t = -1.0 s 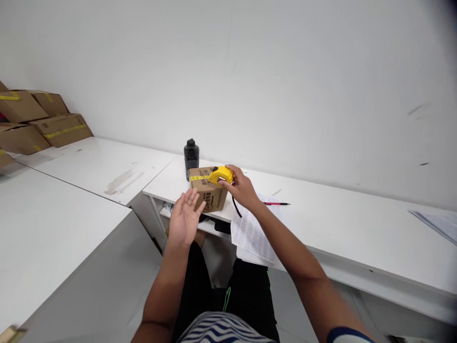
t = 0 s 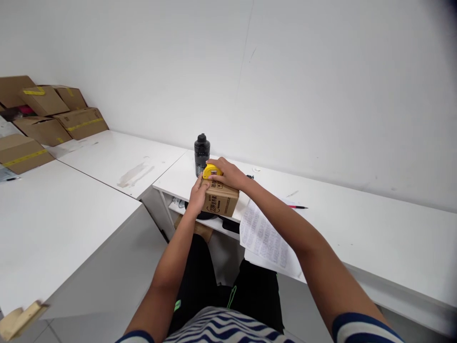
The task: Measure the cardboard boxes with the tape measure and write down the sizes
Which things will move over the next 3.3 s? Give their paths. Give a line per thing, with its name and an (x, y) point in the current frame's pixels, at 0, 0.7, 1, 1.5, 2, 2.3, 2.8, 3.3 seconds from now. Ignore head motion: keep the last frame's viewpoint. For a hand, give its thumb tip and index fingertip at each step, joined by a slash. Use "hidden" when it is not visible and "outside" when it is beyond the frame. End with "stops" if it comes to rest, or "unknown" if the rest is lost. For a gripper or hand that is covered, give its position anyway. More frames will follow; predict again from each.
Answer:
yellow tape measure: (211, 171) (250, 177) (255, 178) (253, 177) (250, 176) stops
right hand: (209, 176)/(205, 163) (247, 182)/(243, 169) (254, 184)/(251, 170) (250, 184)/(248, 170) (247, 181)/(245, 167) (247, 182)/(246, 168) (242, 180)/(240, 167) (243, 180)/(243, 166)

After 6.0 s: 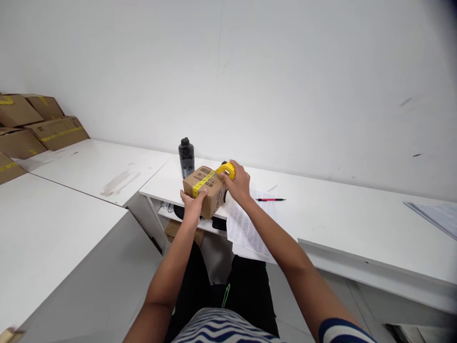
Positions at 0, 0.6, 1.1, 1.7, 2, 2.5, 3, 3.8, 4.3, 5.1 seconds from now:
yellow tape measure: (227, 171) (222, 173) (199, 174) (200, 175) (217, 176) (188, 175) (194, 175) (238, 184) stops
left hand: (204, 190)/(180, 189) (191, 188)/(191, 188) (189, 183)/(189, 177) stops
right hand: (223, 173)/(230, 162) (219, 176)/(225, 163) (198, 177)/(198, 165) (202, 181)/(200, 169) (215, 180)/(213, 167) (190, 178)/(185, 168) (196, 180)/(191, 169) (236, 191)/(232, 179) stops

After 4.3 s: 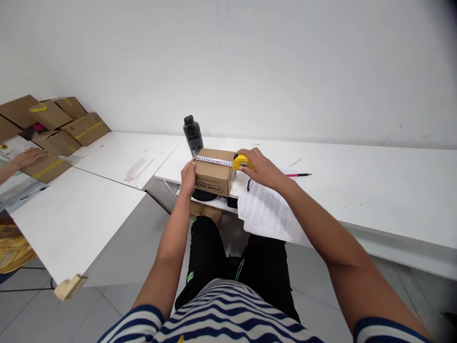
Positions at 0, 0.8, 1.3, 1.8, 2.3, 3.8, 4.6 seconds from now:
yellow tape measure: (243, 162) (243, 162) (230, 157) (196, 152) (250, 197) (274, 179) (273, 179)
red and black pen: (298, 175) (298, 175) (298, 175) (298, 175) (298, 175) (320, 185) (320, 186)
left hand: (193, 163)/(196, 158) (193, 164)/(197, 157) (193, 163)/(196, 157) (193, 162)/(193, 155) (242, 202)/(243, 188) (278, 178)/(266, 174) (275, 175)/(269, 167)
right hand: (241, 168)/(236, 155) (241, 169)/(236, 155) (228, 163)/(224, 149) (197, 157)/(193, 144) (246, 202)/(263, 179) (297, 178)/(305, 189) (298, 180)/(307, 189)

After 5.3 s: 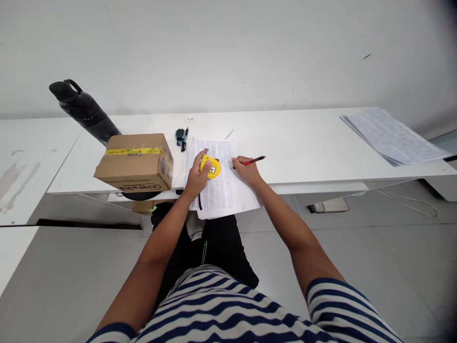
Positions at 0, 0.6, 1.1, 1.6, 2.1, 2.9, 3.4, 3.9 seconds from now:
left hand: (209, 162)/(207, 151) (208, 164)/(205, 151) (206, 164)/(202, 152) (207, 161)/(201, 148) (209, 159)/(201, 147) (209, 160)/(202, 152) (207, 161)/(199, 156) (205, 176)/(196, 158)
right hand: (233, 159)/(239, 168) (234, 155)/(241, 168) (234, 155)/(237, 168) (236, 152)/(239, 165) (234, 158)/(245, 165) (235, 158)/(246, 166) (236, 156)/(239, 166) (224, 163)/(222, 145)

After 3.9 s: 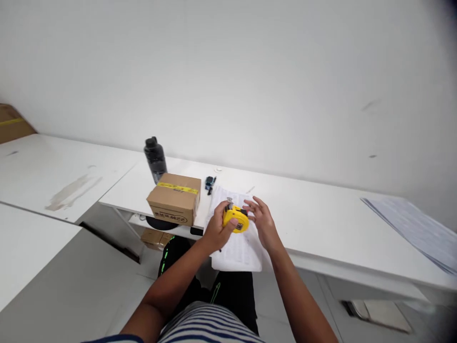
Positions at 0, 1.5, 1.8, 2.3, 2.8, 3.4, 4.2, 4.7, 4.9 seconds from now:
yellow tape measure: (236, 220) (203, 195) (203, 195) (176, 220) (150, 209) (193, 201) (212, 182) (157, 181) (157, 183)
left hand: (234, 219)/(227, 202) (165, 186)/(159, 180) (164, 187)/(156, 190) (182, 163)/(179, 167) (184, 176)/(183, 181) (181, 176)/(179, 178) (167, 189)/(163, 175) (158, 192)/(154, 185) (159, 193)/(156, 183)
right hand: (251, 212)/(250, 197) (205, 200)/(201, 186) (203, 201)/(201, 186) (167, 225)/(164, 212) (137, 211)/(147, 204) (189, 217)/(194, 205) (212, 180)/(219, 172) (157, 183)/(147, 173) (161, 185)/(150, 177)

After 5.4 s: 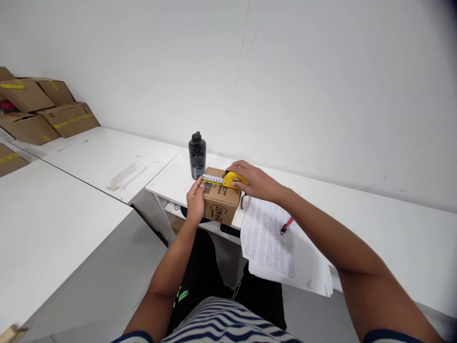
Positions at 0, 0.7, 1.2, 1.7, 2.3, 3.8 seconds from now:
yellow tape measure: (233, 180) (257, 186) (242, 179) (209, 176) (262, 188) (270, 196)
small cardboard box with yellow tape: (220, 197) (220, 197) (220, 197) (220, 197) (220, 194) (218, 186)
red and black pen: (287, 225) (287, 225) (287, 225) (287, 225) (287, 225) (346, 232)
left hand: (202, 185)/(203, 176) (202, 184)/(203, 176) (202, 184)/(202, 175) (201, 185)/(198, 174) (200, 184)/(202, 178) (273, 211)/(273, 196)
right hand: (233, 183)/(223, 173) (257, 190)/(248, 177) (241, 185)/(233, 167) (209, 179)/(200, 160) (260, 189)/(269, 171) (320, 215)/(307, 220)

